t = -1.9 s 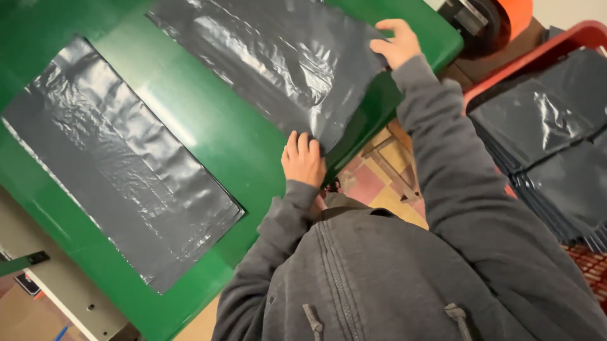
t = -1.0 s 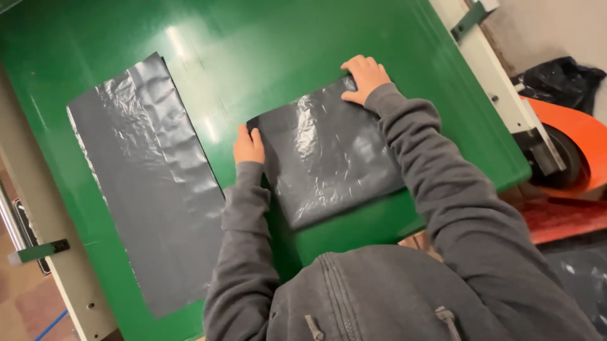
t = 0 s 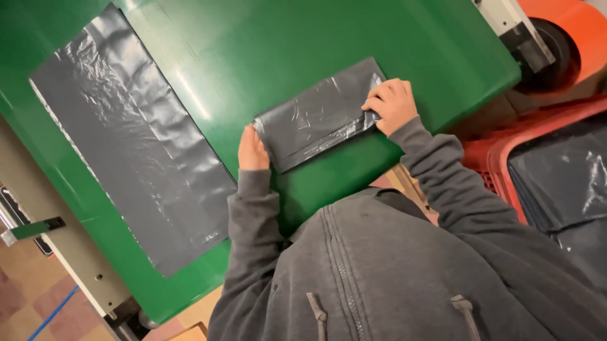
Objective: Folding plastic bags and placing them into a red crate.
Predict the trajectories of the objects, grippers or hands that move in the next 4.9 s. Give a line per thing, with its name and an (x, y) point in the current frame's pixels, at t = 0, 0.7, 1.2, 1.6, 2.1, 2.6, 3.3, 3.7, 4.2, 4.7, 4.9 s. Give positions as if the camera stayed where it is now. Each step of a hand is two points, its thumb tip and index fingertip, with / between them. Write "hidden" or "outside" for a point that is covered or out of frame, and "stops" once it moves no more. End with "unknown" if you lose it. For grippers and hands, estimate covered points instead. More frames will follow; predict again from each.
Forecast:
dark gray plastic bag: (321, 116) (355, 118) (359, 109) (358, 110) (362, 106) stops
dark gray plastic bag: (133, 140) (133, 140) (133, 140) (133, 140) (173, 187) (163, 191) (191, 183) (200, 142) (195, 143) (197, 173) (187, 177)
left hand: (248, 123)/(256, 117) (311, 106)/(327, 133) (331, 112)/(319, 120) (263, 191)/(233, 175) (244, 248)/(207, 228) (214, 238)/(214, 240) (157, 254)/(149, 248) (116, 140)/(116, 145) (136, 147)/(155, 141) (114, 201)/(136, 185) (182, 223)/(153, 210)
right hand: (378, 112)/(366, 107) (359, 157)/(360, 164) (337, 128)/(334, 114) (320, 144)/(317, 109) (250, 187)/(246, 175) (263, 208)/(237, 185) (264, 179)/(261, 163) (188, 83)/(186, 75) (191, 94)/(189, 78) (228, 165)/(218, 167) (228, 174)/(216, 169)

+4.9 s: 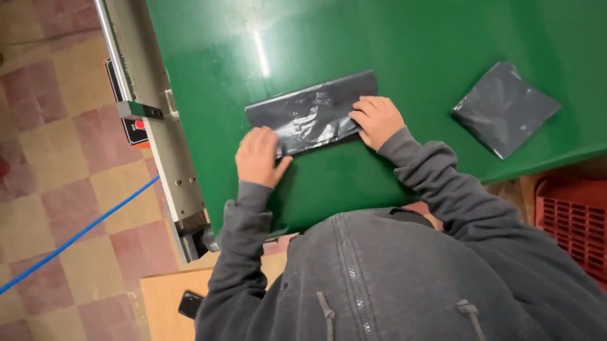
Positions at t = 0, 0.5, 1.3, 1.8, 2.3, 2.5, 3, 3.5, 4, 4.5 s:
dark gray plastic bag: (506, 110) (506, 110) (506, 110) (505, 124) (586, 172) outside outside outside outside hidden
dark gray plastic bag: (313, 114) (337, 160) (473, 133) (519, 126) outside outside outside outside outside hidden
left hand: (291, 157)/(276, 133) (306, 143)/(318, 163) (446, 127)/(435, 123) (501, 106)/(478, 100) (584, 157)/(606, 146) outside outside outside (579, 209)/(593, 202) (463, 199)/(466, 192)
right hand: (360, 124)/(352, 114) (349, 187)/(341, 181) (471, 141)/(482, 129) (518, 140)/(534, 140) outside outside outside outside outside outside

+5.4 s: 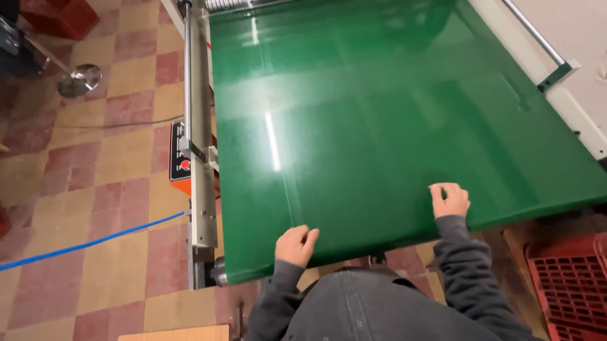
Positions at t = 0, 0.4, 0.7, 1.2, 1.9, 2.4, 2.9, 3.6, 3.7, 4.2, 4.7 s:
dark gray plastic bag: hidden hidden hidden (427, 84) (476, 148) (479, 146) (433, 138) (452, 117) (454, 116) (442, 131) (447, 145)
left hand: (316, 232)/(305, 244) (355, 230)/(346, 225) (377, 235)/(370, 222) (405, 249)/(406, 226) (466, 222)/(474, 212) (459, 200)/(466, 191) (394, 116)/(383, 122) (402, 178)/(391, 157) (413, 173)/(400, 149) (448, 153)/(449, 135) (375, 138)/(392, 144)
right hand: (433, 187)/(434, 189) (458, 199)/(467, 196) (474, 211)/(487, 211) (477, 224)/(496, 222) (501, 230)/(515, 230) (535, 211)/(533, 206) (461, 122)/(470, 114) (493, 178)/(503, 157) (491, 164)/(503, 142) (455, 116)/(460, 100) (488, 153)/(492, 151)

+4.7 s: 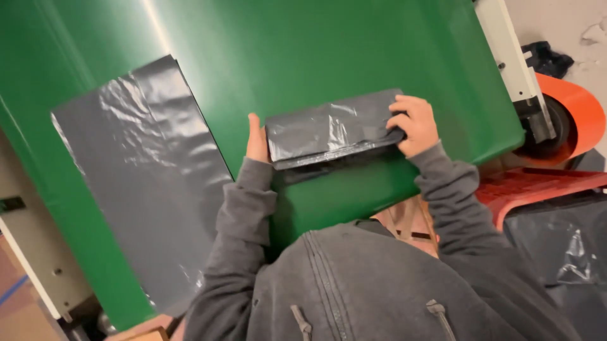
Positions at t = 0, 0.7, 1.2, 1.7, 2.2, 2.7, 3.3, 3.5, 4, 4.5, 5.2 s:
dark gray plastic bag: (334, 131) (336, 139) (346, 153) (361, 145) (353, 143) (358, 141) stops
dark gray plastic bag: (147, 185) (147, 185) (147, 185) (147, 185) (147, 185) (189, 221) (185, 204) (175, 168) (168, 138) (163, 153) (175, 167)
left hand: (251, 114)/(279, 112) (319, 175)/(296, 135) (342, 188)/(330, 186) (333, 142)/(322, 144) (287, 172)/(279, 162) (217, 305)/(190, 273) (121, 262)/(170, 255) (53, 227)/(118, 207) (90, 172)/(88, 174) (36, 163)/(102, 141) (141, 229)/(136, 230)
right hand: (387, 128)/(390, 125) (359, 134)/(376, 97) (340, 197)/(329, 178) (390, 157)/(399, 138) (326, 160)/(323, 131) (263, 266)/(234, 262) (235, 252)/(227, 248) (196, 174)/(194, 168) (164, 79)/(162, 55) (148, 120)/(137, 118) (181, 211)/(146, 202)

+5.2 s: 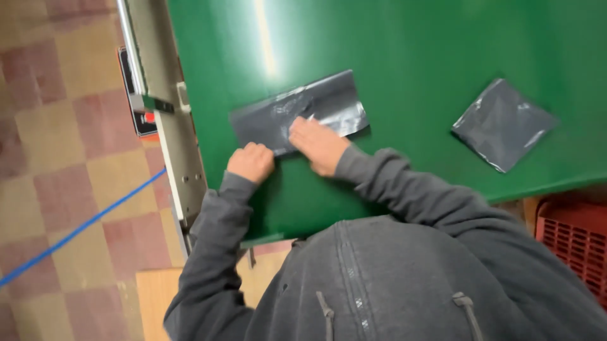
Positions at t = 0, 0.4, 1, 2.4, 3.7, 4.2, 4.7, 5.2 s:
dark gray plastic bag: (503, 125) (503, 125) (503, 125) outside hidden hidden hidden hidden
dark gray plastic bag: (302, 114) (330, 137) (415, 135) outside hidden hidden hidden hidden
left hand: (271, 160)/(266, 160) (291, 117)/(301, 138) (382, 134)/(376, 129) outside (532, 182)/(531, 171) (408, 193)/(401, 197) (305, 215)/(300, 220) (355, 216)/(348, 215)
right hand: (312, 152)/(292, 133) (342, 162)/(336, 161) (430, 143)/(441, 134) outside unknown

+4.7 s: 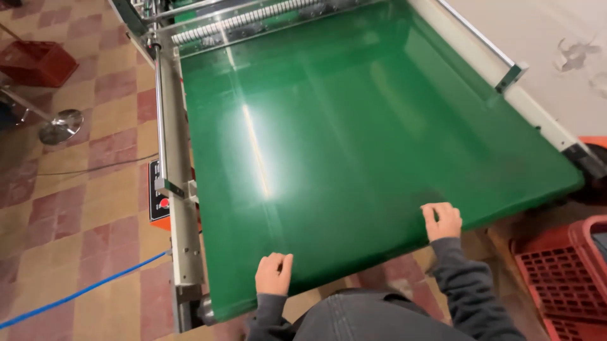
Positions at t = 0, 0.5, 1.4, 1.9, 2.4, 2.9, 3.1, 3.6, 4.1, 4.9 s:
dark gray plastic bag: hidden hidden (383, 80) (383, 80) (443, 159) (403, 159) (405, 158) (410, 155) (420, 168) (430, 170)
left hand: (289, 258)/(286, 266) (330, 250)/(324, 250) (382, 267)/(379, 249) (415, 248)/(426, 213) (437, 241)/(457, 226) (367, 143)/(361, 139) (366, 143)/(359, 141) (403, 146)/(409, 145) (368, 177)/(354, 170) (402, 221)/(399, 215)
right hand: (426, 209)/(425, 209) (453, 220)/(469, 220) (462, 235)/(467, 236) (479, 232)/(470, 228) (518, 243)/(543, 230) (441, 133)/(442, 124) (432, 123)/(434, 104) (426, 123)/(422, 113) (467, 178)/(460, 166) (410, 225)/(399, 192)

